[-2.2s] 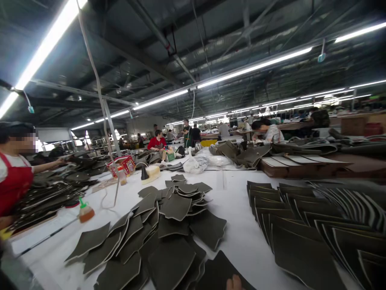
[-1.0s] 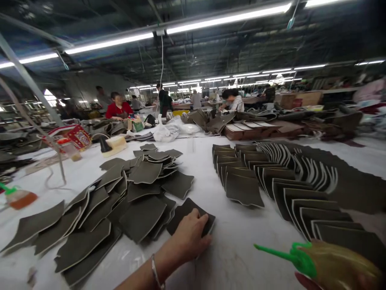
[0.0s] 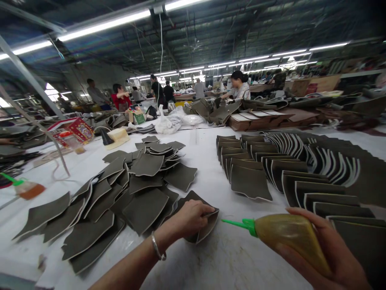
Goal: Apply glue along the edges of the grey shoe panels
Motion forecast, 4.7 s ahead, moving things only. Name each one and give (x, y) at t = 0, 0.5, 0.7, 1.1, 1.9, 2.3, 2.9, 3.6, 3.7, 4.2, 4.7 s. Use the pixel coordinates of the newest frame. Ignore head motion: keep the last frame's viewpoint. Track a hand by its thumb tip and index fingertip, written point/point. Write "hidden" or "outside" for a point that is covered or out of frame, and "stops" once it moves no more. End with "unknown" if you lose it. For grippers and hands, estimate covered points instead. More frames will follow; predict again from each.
amber glue bottle with green nozzle: (283, 234) (252, 223) (253, 226) (255, 222) (255, 225) (251, 238) (250, 249) (256, 237) (250, 247) (256, 232) (259, 225)
right hand: (273, 238)/(281, 212) (243, 225)/(250, 205) (245, 229)/(252, 208) (247, 221)/(255, 206) (249, 225)/(256, 211) (246, 236)/(252, 221) (247, 246)/(252, 228) (251, 237)/(258, 222) (248, 241)/(254, 223) (251, 229)/(258, 215) (254, 227)/(263, 212)

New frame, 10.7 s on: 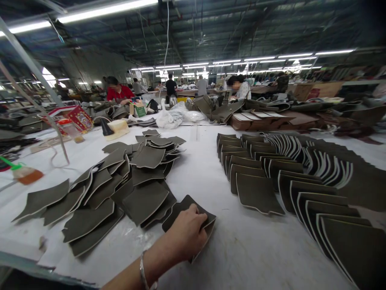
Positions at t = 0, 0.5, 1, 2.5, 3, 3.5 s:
left hand: (201, 228)/(205, 229) (202, 224)/(210, 227) (203, 229)/(212, 223) (204, 230)/(213, 219) (205, 230)/(212, 217) (206, 230)/(212, 215)

